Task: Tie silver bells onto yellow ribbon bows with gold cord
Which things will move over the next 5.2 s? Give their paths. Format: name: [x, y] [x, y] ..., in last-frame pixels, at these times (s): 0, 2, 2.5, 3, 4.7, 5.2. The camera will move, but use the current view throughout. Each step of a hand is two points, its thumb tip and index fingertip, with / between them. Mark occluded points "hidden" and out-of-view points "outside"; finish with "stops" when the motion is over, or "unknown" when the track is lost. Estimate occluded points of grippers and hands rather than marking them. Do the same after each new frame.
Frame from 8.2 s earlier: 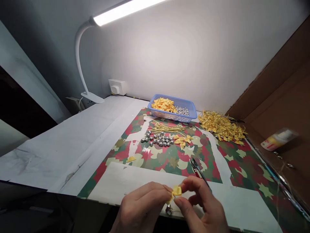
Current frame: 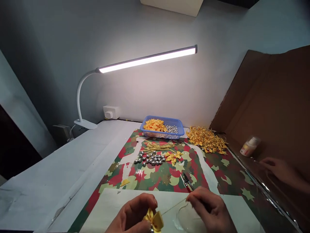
sewing needle with thin thread: [186, 199] [262, 187] [187, 172] [201, 169] hidden hidden
right hand: [190, 194]/[190, 208] [259, 181]/[261, 184] [194, 174]/[190, 171] [201, 168]/[202, 175] unknown

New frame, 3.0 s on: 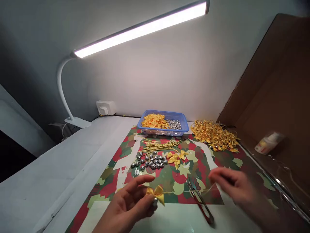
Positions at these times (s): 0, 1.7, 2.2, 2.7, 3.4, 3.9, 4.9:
gold cord piece: hidden hidden hidden [181, 146] outside outside outside
sewing needle with thin thread: [211, 176] hidden hidden hidden [184, 202] [185, 194] [178, 231]

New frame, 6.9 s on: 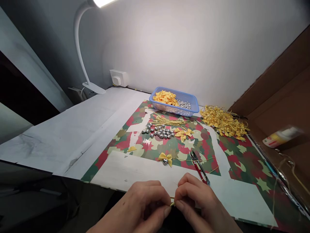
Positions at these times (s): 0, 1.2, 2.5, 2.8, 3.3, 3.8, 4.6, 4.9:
yellow ribbon bow with silver bell: [165, 159] [168, 160] [172, 174] [170, 179] [171, 181] [169, 183] [169, 180] [170, 179]
gold cord piece: [172, 201] [182, 184] [167, 188] [167, 188] [168, 191] stops
sewing needle with thin thread: [177, 188] [189, 172] [177, 169] [179, 170] stops
left hand: [169, 206]/[166, 223] [161, 160]/[168, 164] [166, 176]/[170, 171] [161, 179]/[169, 182] [169, 183]/[173, 184] [168, 187]/[170, 186] [168, 186]/[168, 183] unknown
right hand: [178, 203]/[180, 212] [191, 178]/[191, 193] [175, 175]/[172, 188] [178, 177]/[173, 191] [179, 180]/[173, 191] [179, 183]/[174, 191] [177, 184]/[173, 191] [177, 184]/[173, 189]

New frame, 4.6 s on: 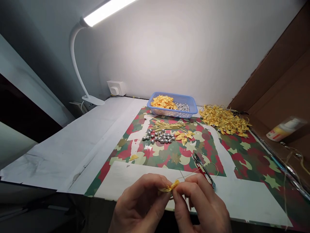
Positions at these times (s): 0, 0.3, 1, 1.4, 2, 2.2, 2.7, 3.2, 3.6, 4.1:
yellow ribbon bow with silver bell: [171, 188] [172, 187] [177, 192] [176, 186] [169, 180] [168, 179] [170, 181] [169, 183] [168, 182] [168, 180]
gold cord piece: [171, 198] [171, 200] [180, 207] [175, 194] [171, 197] [169, 196] [171, 200] [170, 197] [170, 198] [172, 194]
sewing needle with thin thread: [182, 175] [183, 176] [194, 175] [185, 172] [175, 187] [173, 185] [176, 187] [175, 185] [175, 181] [175, 191]
right hand: [181, 190]/[177, 198] [181, 191]/[176, 196] [200, 178]/[194, 182] [185, 175]/[186, 188] [183, 195]/[175, 191] [183, 196]/[174, 190] [185, 193]/[178, 194] [182, 189]/[176, 187] [183, 188]/[177, 182] [185, 195]/[176, 194]

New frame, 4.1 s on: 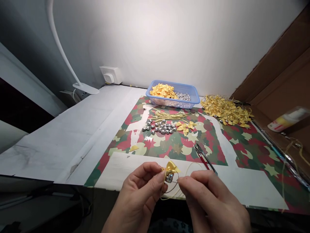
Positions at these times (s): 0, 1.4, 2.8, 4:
sewing needle with thin thread: [177, 181] [177, 179] [176, 175] [179, 175]
right hand: [188, 184]/[179, 185] [187, 186]/[177, 187] [187, 183]/[181, 193] [190, 180]/[179, 182]

